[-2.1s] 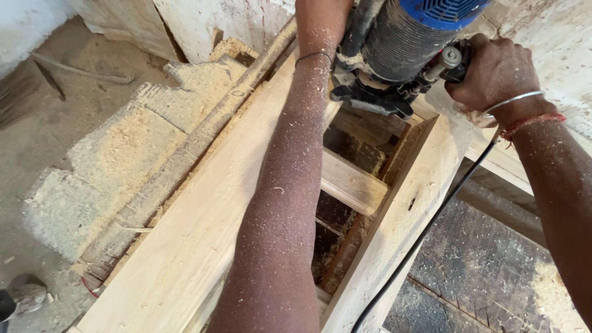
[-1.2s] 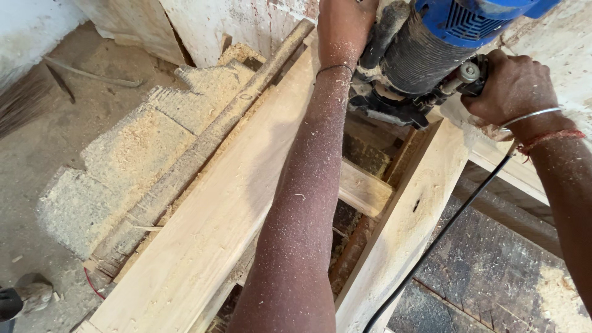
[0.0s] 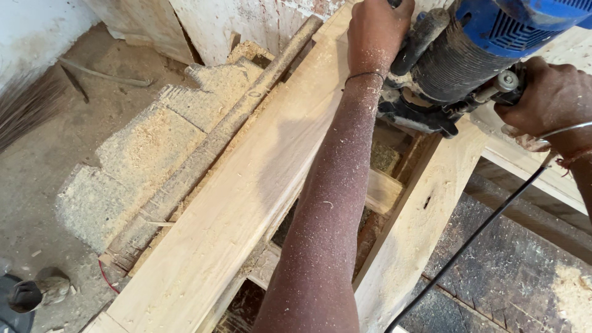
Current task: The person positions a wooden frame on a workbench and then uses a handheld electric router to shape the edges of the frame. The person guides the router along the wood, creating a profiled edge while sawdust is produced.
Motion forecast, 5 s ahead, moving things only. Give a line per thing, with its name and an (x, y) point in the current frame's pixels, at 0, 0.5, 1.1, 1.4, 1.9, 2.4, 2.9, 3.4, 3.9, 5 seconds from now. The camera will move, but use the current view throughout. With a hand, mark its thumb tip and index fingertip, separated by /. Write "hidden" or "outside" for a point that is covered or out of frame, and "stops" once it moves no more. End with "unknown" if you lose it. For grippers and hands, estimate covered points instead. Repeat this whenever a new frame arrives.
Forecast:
blue and black electric router: (460, 61) (469, 66) (480, 74) (484, 77) (489, 82) (487, 85) (492, 82) (438, 59) (405, 53) (468, 85)
left hand: outside outside/(407, 4) (432, 3)/(416, 2) (436, 6)/outside (441, 8)/outside (439, 13)/(425, 13) (444, 9)/(429, 10) outside outside (429, 16)/(416, 16)
right hand: (502, 107)/(528, 79) (510, 112)/(537, 83) (518, 117)/(545, 93) (519, 123)/(547, 93) (524, 129)/(547, 97) (524, 130)/(549, 104) (532, 126)/(561, 101) (492, 101)/(508, 75) (465, 90)/(487, 62) (518, 130)/(541, 101)

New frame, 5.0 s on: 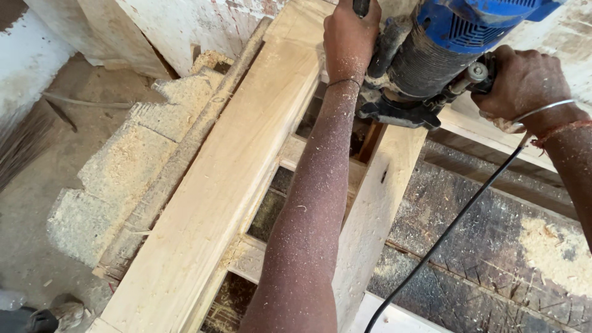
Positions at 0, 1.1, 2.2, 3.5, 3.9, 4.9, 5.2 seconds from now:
blue and black electric router: (427, 61) (450, 51) (442, 52) (452, 48) (444, 58) (433, 73) (431, 77)
left hand: outside/(364, 2) outside outside unknown
right hand: (484, 98)/(502, 67) (491, 87)/(508, 62) (495, 88)/(518, 65) (497, 89)/(511, 57) (498, 92)/(519, 65) (483, 103)/(502, 78) (481, 106)/(502, 81)

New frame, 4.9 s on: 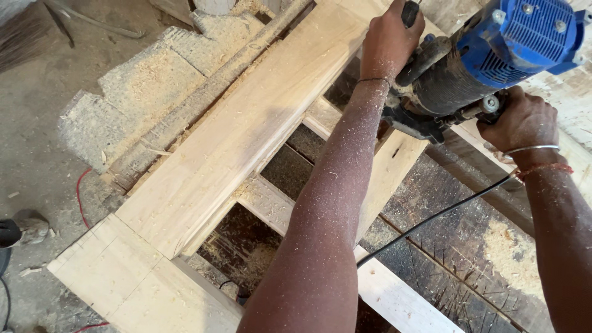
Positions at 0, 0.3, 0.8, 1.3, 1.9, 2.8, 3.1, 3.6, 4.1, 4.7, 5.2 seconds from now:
blue and black electric router: (453, 81) (450, 84) (446, 89) (443, 92) (440, 95) (438, 98) (436, 99) (434, 102) (434, 104) (431, 108) (429, 110)
left hand: (425, 9)/outside (421, 13)/outside (413, 17)/(400, 13) (408, 22)/(396, 19) (402, 28)/(391, 26) (395, 37)/(384, 35) (394, 39)/(381, 35) (392, 41)/(380, 40) (391, 44)/(380, 42) (388, 48)/(377, 46) (387, 52)/(375, 49)
right hand: (485, 121)/(507, 104) (482, 124)/(507, 106) (477, 126)/(495, 107) (474, 131)/(493, 108) (470, 132)/(491, 113) (467, 136)/(487, 115) (466, 136)/(486, 114) (465, 139)/(483, 115) (464, 141)/(482, 120) (463, 146)/(477, 120) (462, 147)/(478, 126)

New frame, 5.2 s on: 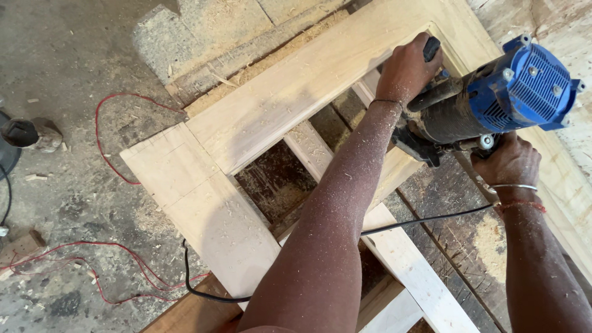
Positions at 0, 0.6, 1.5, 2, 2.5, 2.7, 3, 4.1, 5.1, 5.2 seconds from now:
blue and black electric router: (461, 113) (458, 114) (453, 119) (445, 121) (439, 122) stops
left hand: (442, 48)/(430, 44) (441, 51)/(429, 46) (433, 57)/(421, 50) (423, 60)/(412, 48) (414, 61)/(404, 53) (413, 61)/(403, 53) (412, 61)/(401, 55) (416, 63)/(403, 56) stops
right hand: (477, 155)/(497, 139) (467, 155)/(493, 144) (467, 160)/(488, 148) (464, 160)/(482, 144) (460, 161)/(479, 142) (457, 163)/(478, 143) (457, 162)/(477, 141) (456, 163)/(476, 144) stops

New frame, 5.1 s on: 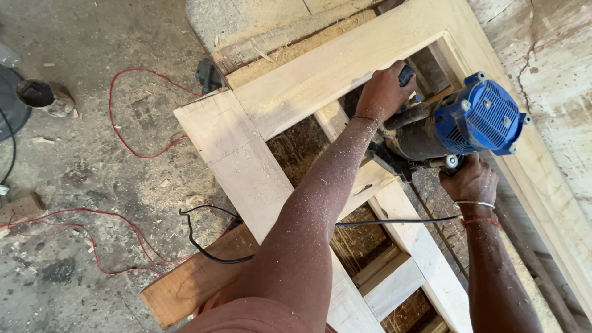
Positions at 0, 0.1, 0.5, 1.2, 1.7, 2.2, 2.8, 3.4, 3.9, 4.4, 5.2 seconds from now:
blue and black electric router: (432, 132) (430, 132) (425, 133) (419, 135) (416, 135) (413, 135) (412, 138) (405, 138) (401, 139) (394, 141) (386, 143)
left hand: (415, 77)/(403, 71) (415, 78)/(403, 71) (407, 78)/(396, 72) (400, 79)/(391, 73) (398, 80)/(389, 73) (395, 82)/(387, 73) (395, 83)/(386, 77) (388, 82)/(379, 80) (384, 82)/(374, 83) (377, 84)/(366, 86) (370, 86)/(360, 89)
right hand: (445, 172)/(463, 159) (445, 172)/(461, 158) (440, 170)/(457, 156) (435, 168)/(452, 151) (433, 169)/(453, 153) (427, 169)/(449, 154) (427, 170)/(448, 158) (421, 172)/(438, 168) (419, 173)/(434, 170) (412, 174)/(427, 173) (405, 181)/(421, 180)

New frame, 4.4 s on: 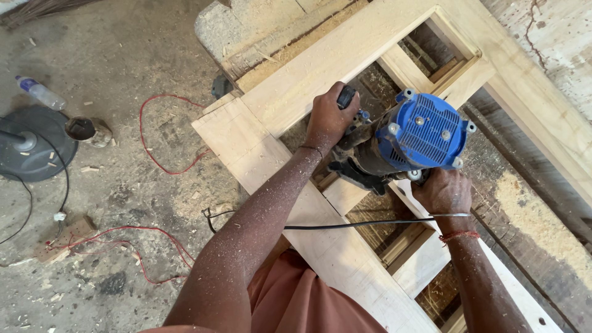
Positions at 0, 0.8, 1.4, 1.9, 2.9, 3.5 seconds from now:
blue and black electric router: (387, 148) (379, 151) (371, 153) (367, 156) (361, 162) (374, 160)
left hand: (358, 95)/(349, 98) (351, 98)/(342, 102) (345, 101)/(336, 105) (342, 103)/(332, 111) (334, 108)/(326, 115) (345, 108)/(334, 109)
right hand: (413, 178)/(429, 176) (407, 186)/(424, 184) (403, 191)/(417, 188) (400, 193)/(410, 182) (389, 190)/(408, 184) (400, 192)/(412, 191)

